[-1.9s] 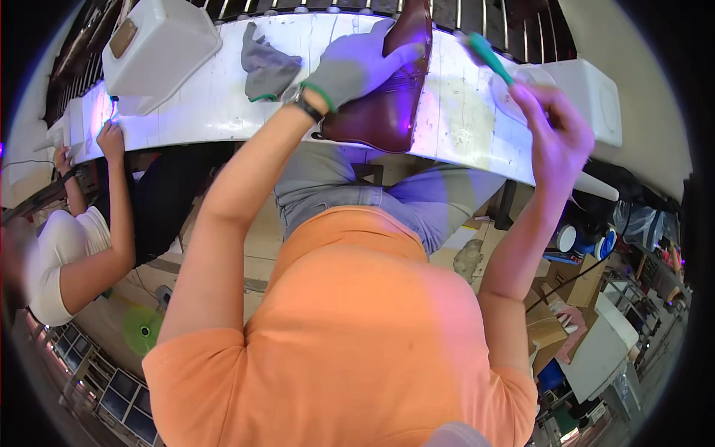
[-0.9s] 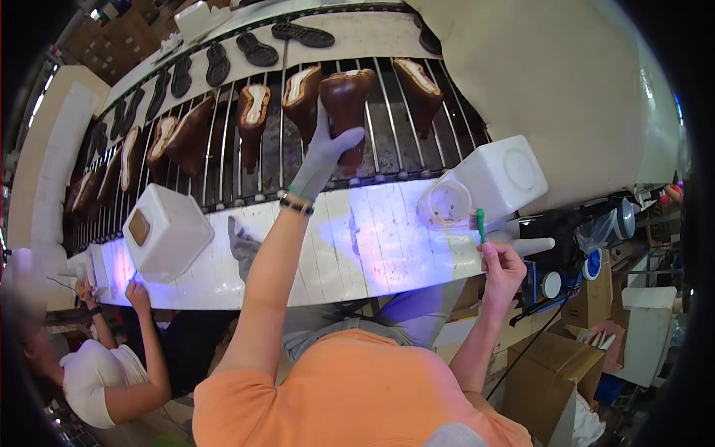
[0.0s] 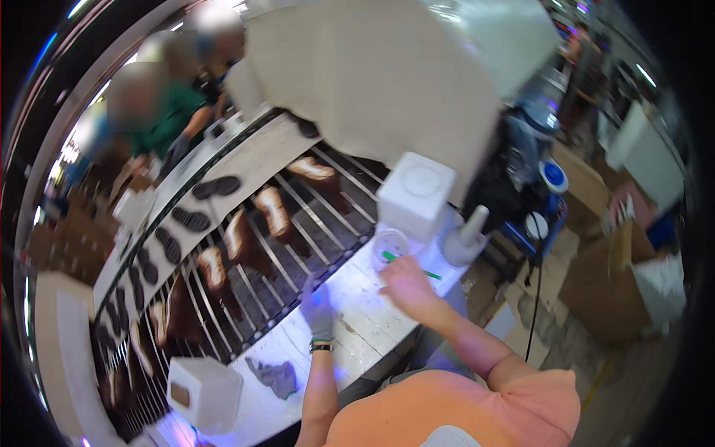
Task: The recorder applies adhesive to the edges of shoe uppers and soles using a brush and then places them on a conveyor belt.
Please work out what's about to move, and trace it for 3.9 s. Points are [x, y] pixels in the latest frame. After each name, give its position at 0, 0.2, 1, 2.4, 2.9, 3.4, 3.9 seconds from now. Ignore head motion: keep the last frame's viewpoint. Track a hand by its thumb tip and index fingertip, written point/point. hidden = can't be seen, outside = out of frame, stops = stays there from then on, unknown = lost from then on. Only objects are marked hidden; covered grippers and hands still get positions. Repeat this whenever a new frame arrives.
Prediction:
left hand: [323, 285]/[314, 275] [317, 282]/[311, 273] [318, 268]/[297, 261] [326, 298]/[329, 272] [314, 265]/[289, 252] [310, 262]/[290, 257] [311, 262]/[299, 261]
right hand: [382, 295]/[380, 282] [328, 355]/[317, 336] [219, 381]/[226, 387] outside/[214, 429] outside/[277, 430] [293, 437]/[290, 418] outside

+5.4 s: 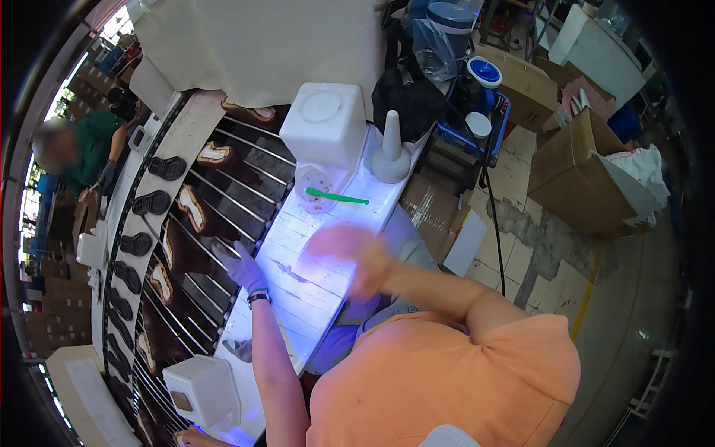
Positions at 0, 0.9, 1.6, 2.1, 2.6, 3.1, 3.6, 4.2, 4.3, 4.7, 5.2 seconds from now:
white squeeze bottle with long nozzle: [391, 154] [312, 92] [299, 98] [224, 172] stops
left hand: [235, 242]/[213, 245] [247, 247]/[230, 250] [218, 238]/[216, 231] [211, 238]/[211, 230] [207, 238]/[208, 231] [211, 239]/[212, 229] stops
right hand: [348, 282]/[322, 260] [317, 84]/[328, 63] [323, 73]/[331, 60] [311, 183]/[300, 177] [295, 157]/[287, 155] [309, 160]/[307, 158] [309, 163]/[302, 161] [308, 158]/[307, 160] [309, 159]/[308, 162] [312, 163]/[310, 164] [313, 166]/[311, 167]

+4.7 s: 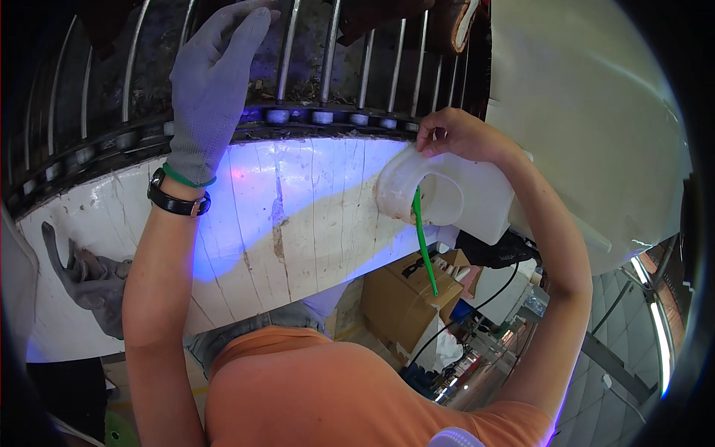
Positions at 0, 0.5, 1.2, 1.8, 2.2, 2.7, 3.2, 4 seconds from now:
left hand: [258, 15]/[269, 1] [256, 17]/[267, 3] [259, 20]/[269, 5] [269, 22]/[279, 9] [270, 21]/[280, 8] [279, 22]/[283, 11] stops
right hand: [427, 154]/[423, 147] [424, 157]/[418, 150] [422, 155]/[424, 150] [427, 149]/[424, 146] [418, 142]/[420, 142] [428, 133]/[430, 133] [440, 144]/[436, 143] [433, 131]/[433, 137]

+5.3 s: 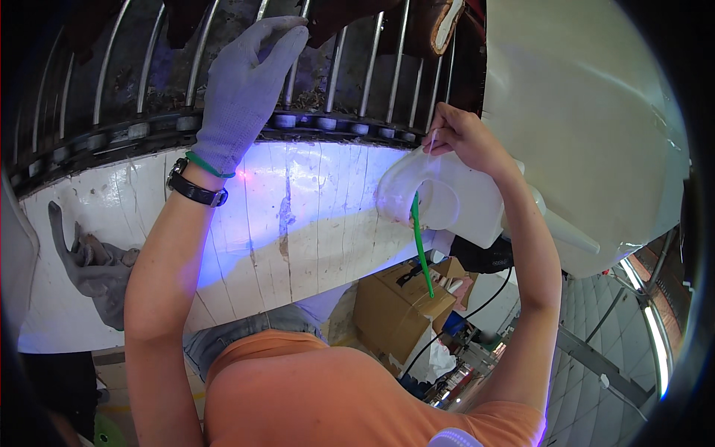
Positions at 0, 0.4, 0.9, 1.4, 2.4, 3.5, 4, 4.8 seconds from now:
right hand: [438, 132]/[438, 135] [434, 135]/[438, 142] [436, 136]/[436, 137] [423, 164]/[429, 159] [419, 149]/[422, 152] [414, 166]/[423, 165] [416, 155]/[421, 160] [428, 165]/[434, 161]

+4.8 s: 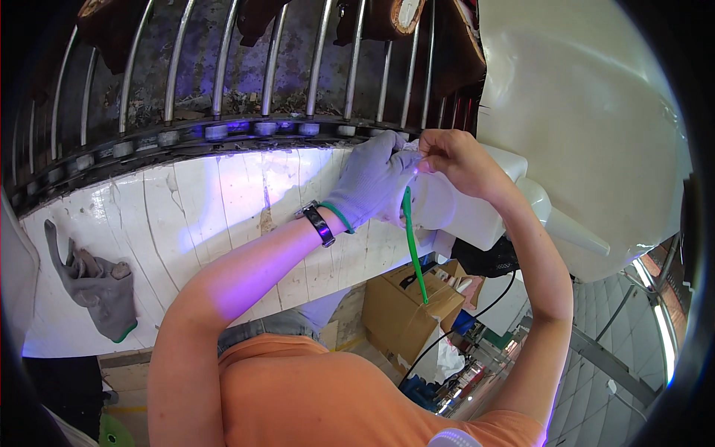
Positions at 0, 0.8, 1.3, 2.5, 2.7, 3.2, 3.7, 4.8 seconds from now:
left hand: [411, 156]/[399, 156] [411, 158]/[397, 150] [398, 157]/[392, 153] [410, 175]/[412, 159] [417, 181]/[419, 173] [408, 149]/[404, 147] [400, 167]/[404, 139] [403, 147]/[400, 139]
right hand: [422, 165]/[428, 161] [434, 163]/[431, 160] [433, 172]/[433, 169] [440, 157]/[443, 153] [438, 146]/[444, 145] [439, 171]/[436, 167] [414, 172]/[417, 171] [405, 164]/[409, 168]

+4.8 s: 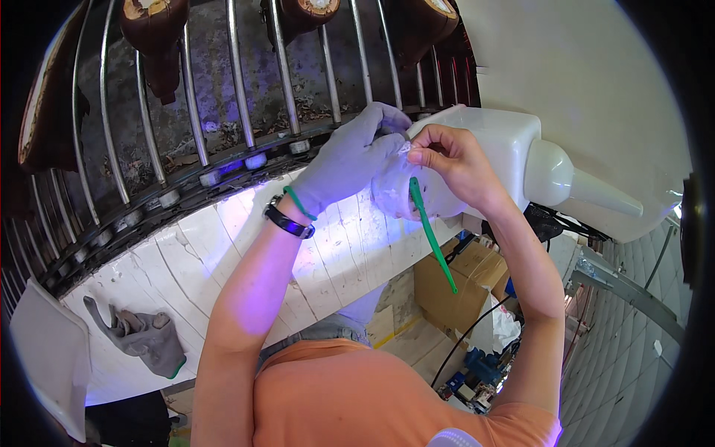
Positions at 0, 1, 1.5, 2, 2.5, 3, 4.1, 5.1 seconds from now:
left hand: [400, 139]/[397, 130] [394, 144]/[391, 143] [391, 163]/[403, 140] [388, 141]/[382, 136] [392, 122]/[376, 102] [399, 139]/[382, 135] [396, 135]/[384, 127] [397, 119]/[386, 119]
right hand: [408, 155]/[414, 158] [407, 172]/[412, 166] [415, 183]/[421, 176] [421, 150]/[419, 143] [403, 129]/[400, 123] [418, 124]/[410, 113] [412, 120]/[413, 118] [410, 132]/[411, 122]

